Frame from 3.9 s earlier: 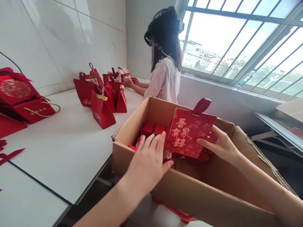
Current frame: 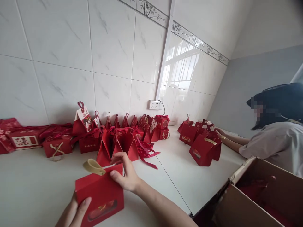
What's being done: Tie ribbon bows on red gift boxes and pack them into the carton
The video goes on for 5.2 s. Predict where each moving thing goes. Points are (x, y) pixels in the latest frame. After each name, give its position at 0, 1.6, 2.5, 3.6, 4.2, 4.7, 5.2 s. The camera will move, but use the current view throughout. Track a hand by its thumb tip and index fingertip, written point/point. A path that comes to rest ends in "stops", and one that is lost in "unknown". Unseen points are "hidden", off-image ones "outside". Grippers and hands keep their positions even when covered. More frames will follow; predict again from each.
red window gift box with gold strap: (100, 197) (207, 160) stops
red triangular gift box: (131, 146) (131, 146) (192, 143) (188, 147) stops
red bow box with gold cord: (58, 146) (58, 146) (58, 146) (55, 146) (51, 216) (106, 201) (105, 204)
left hand: (92, 191)/(96, 178) (105, 189)/(111, 181) (106, 189)/(110, 174) (71, 148)/(43, 149) outside/(41, 211) outside (95, 182)/(93, 172)
right hand: (110, 173)/(114, 158) (129, 146)/(135, 140) (188, 142)/(207, 143) (117, 188)/(110, 191) (117, 185)/(114, 190) (124, 175)/(124, 180) (122, 170)/(123, 165)

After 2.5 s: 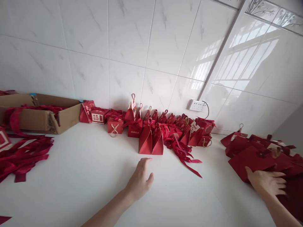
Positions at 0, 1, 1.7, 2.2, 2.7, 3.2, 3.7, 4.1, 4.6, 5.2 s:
red bow box with gold cord: (115, 125) (114, 124) (120, 176) (153, 185) (160, 188) (156, 176) (157, 177) (159, 176) (159, 172) (159, 165)
left hand: (150, 173)/(153, 161) (122, 129)/(106, 125) (111, 195)/(111, 169) outside (150, 165)/(145, 155) (149, 159)/(145, 157) (147, 157)/(143, 166) (146, 158)/(142, 167) (145, 159)/(141, 168) (144, 158)/(145, 163)
right hand: (245, 160)/(285, 172) (158, 177)/(152, 176) (159, 174)/(156, 177) (166, 167)/(165, 172) (173, 164)/(168, 158) (164, 158)/(165, 163) (167, 160)/(169, 169) (166, 161)/(171, 170) (168, 161)/(173, 170) (168, 159)/(172, 167)

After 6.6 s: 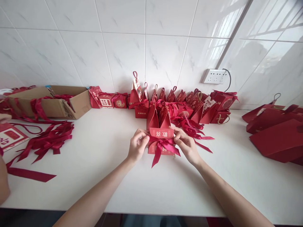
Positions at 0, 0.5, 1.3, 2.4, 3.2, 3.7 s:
left hand: (149, 136)/(147, 143) (151, 136)/(147, 142) (150, 135)/(143, 145) (152, 137)/(146, 142) (157, 142)/(149, 127) (157, 149)/(159, 150)
right hand: (174, 137)/(176, 144) (173, 138)/(176, 144) (174, 137)/(177, 145) (172, 137)/(177, 145) (164, 152)/(173, 125) (164, 148)/(177, 125)

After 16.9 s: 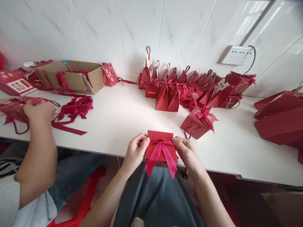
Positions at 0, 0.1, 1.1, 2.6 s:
red bow box with round gold emblem: (160, 148) (162, 148) (176, 150) (240, 149)
left hand: (149, 137)/(142, 148) (149, 137)/(143, 148) (172, 169)/(186, 175) (179, 143)/(174, 149)
right hand: (173, 137)/(176, 149) (178, 140)/(177, 145) (175, 165)/(205, 135) (278, 155)/(248, 143)

